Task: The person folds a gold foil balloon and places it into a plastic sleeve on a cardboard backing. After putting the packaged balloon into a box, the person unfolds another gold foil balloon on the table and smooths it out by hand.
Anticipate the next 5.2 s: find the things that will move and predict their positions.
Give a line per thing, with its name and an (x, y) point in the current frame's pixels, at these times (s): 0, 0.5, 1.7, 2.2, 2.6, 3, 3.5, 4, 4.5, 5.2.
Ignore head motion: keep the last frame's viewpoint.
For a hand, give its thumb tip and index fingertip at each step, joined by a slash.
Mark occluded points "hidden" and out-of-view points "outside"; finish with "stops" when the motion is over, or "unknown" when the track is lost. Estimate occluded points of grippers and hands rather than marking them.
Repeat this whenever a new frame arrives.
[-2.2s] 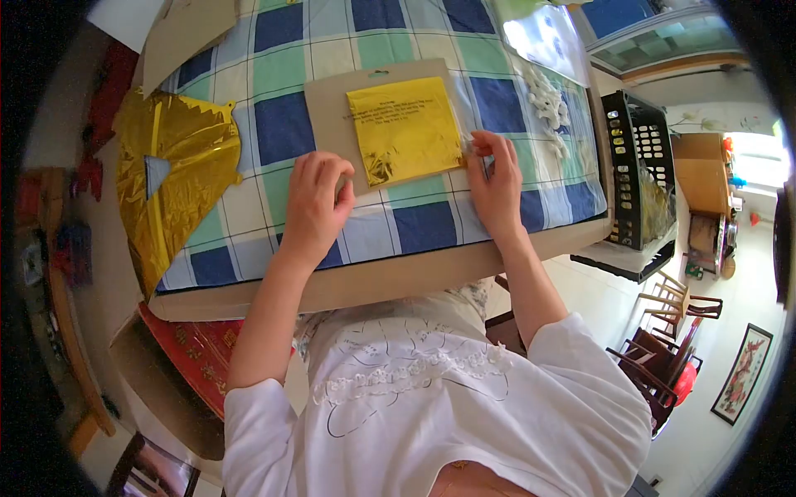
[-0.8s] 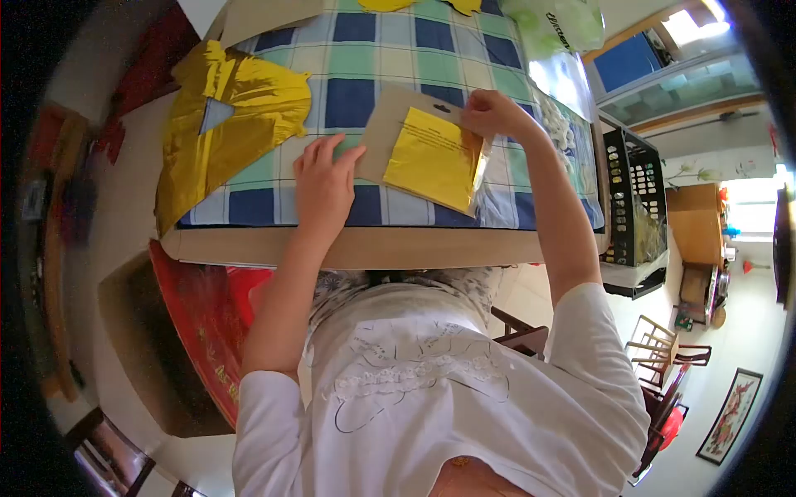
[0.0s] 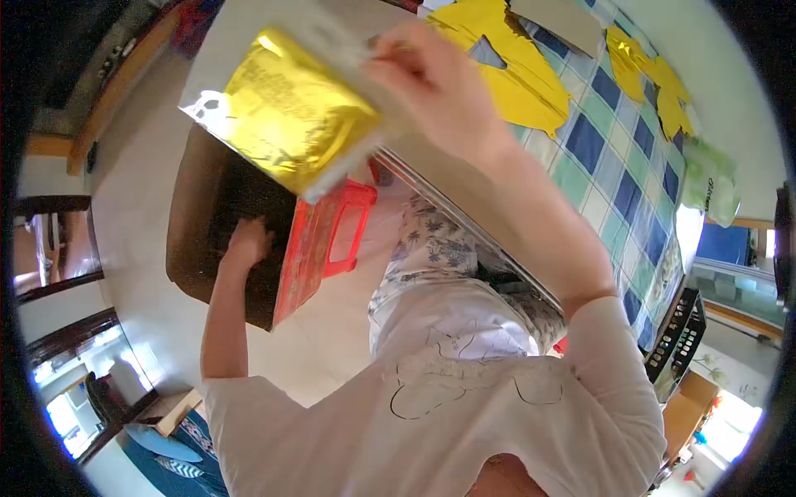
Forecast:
packaged gold balloon with cardboard backing: (292, 106) (231, 167) hidden hidden hidden hidden hidden hidden hidden hidden
gold foil letter A balloon: (510, 68) (510, 68) (510, 68) (510, 68) (510, 68) (510, 68) (485, 71) (485, 72) (480, 70) (380, 26)
left hand: (270, 240)/(261, 225) (297, 223)/(281, 196) (238, 240)/(239, 243) (284, 224)/(286, 197) (303, 242)/(304, 215) (411, 114)/(421, 105) (544, 120)/(539, 111) (541, 105)/(535, 102) (533, 90)/(527, 88) outside
right hand: (371, 71)/(378, 52) (254, 160)/(259, 153) (391, 186)/(385, 178) (558, 173)/(551, 165) (562, 179)/(555, 169) (582, 145)/(579, 135) (576, 140)/(576, 118) (554, 53)/(542, 30) (573, 88)/(571, 72) (556, 123)/(550, 103)

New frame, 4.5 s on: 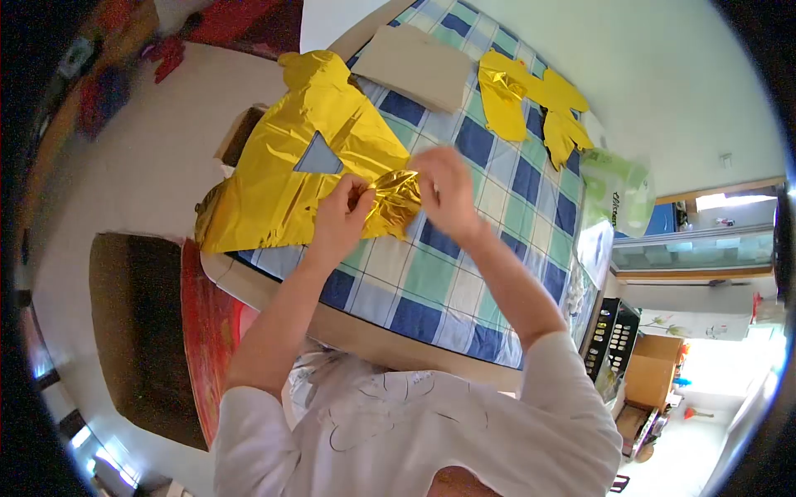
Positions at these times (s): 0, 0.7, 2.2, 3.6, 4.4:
gold foil letter A balloon: (317, 174) (231, 122) (216, 74) (521, 243) (536, 232)
left hand: (370, 192)/(364, 190) (142, 94)/(156, 88) (388, 11)/outside (482, 223)/(497, 192) (526, 158)/(528, 143)
right hand: (416, 179)/(409, 164) (404, 220)/(392, 202) (489, 233)/(488, 213) (554, 251)/(558, 234) (555, 167)/(553, 164)

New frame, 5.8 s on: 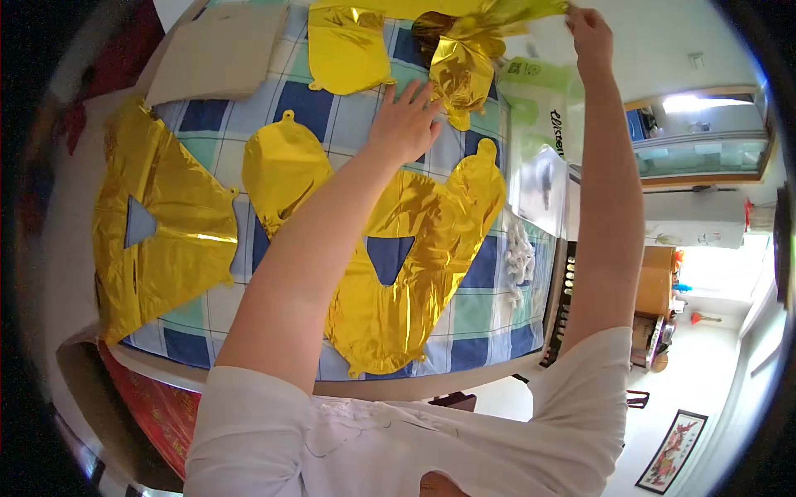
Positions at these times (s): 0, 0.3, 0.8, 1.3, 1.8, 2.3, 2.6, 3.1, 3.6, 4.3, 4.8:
gold foil T-shaped balloon: (498, 19) (539, 19) (610, 43) (468, 157) (401, 250) (384, 241) stops
left hand: (436, 122)/(435, 98) (436, 122)/(436, 96) (436, 124)/(438, 96) (337, 275)/(339, 232) (324, 289)/(322, 249) (327, 294)/(327, 256) (324, 289)/(326, 252) (332, 306)/(339, 274) (334, 307)/(334, 270) (329, 99)/(330, 69) (326, 80)/(321, 75)
right hand: (570, 8)/(569, 17) (612, 8)/(612, 12) (706, 68)/(719, 68) (430, 275)/(437, 272) (393, 355)/(393, 334) (391, 281)/(395, 250) (443, 259)/(451, 236) (442, 261)/(447, 235) (427, 180)/(425, 157) (351, 72)/(364, 72) (399, 31)/(398, 39)

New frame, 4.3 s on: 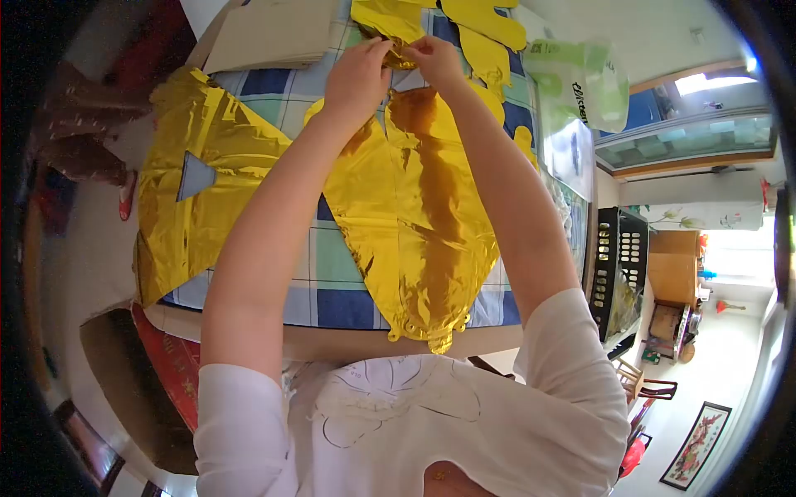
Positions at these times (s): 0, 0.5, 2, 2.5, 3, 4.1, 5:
curved gold foil balloon with red valve sticker: (392, 25) (404, 30) hidden hidden (574, 68) (550, 72) (458, 203)
left hand: (388, 66)/(387, 42) (379, 55)/(372, 52) unknown
right hand: (401, 48)/(411, 49) (441, 14)/(440, 21) unknown

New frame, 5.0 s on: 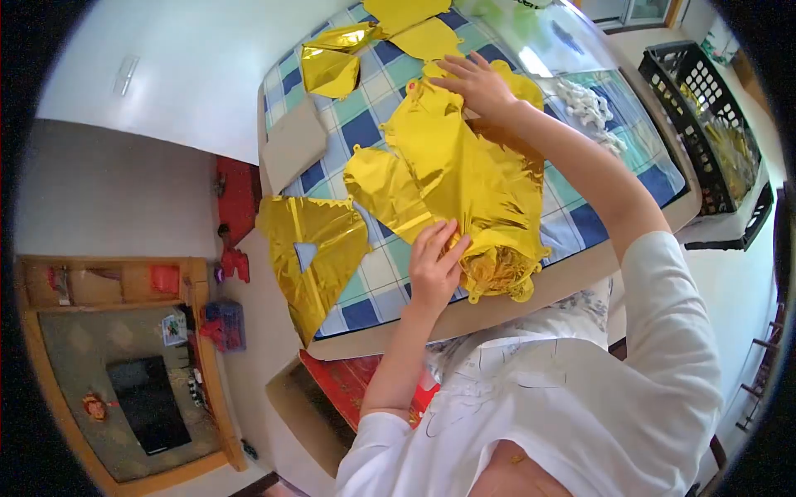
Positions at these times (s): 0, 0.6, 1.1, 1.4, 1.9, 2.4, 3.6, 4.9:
left hand: (449, 257)/(466, 236) (425, 237)/(411, 209) (434, 213)/(420, 186) (456, 176)/(442, 151) (449, 197)/(441, 168) (429, 196)/(408, 168) (478, 190)/(463, 159) (467, 192)/(458, 164)
right hand: (465, 91)/(431, 77) (497, 172)/(483, 148) (495, 175)/(485, 153) (496, 175)/(485, 153) (495, 174)/(486, 153) (495, 174)/(486, 155) (496, 180)/(486, 159) (495, 173)/(488, 152)

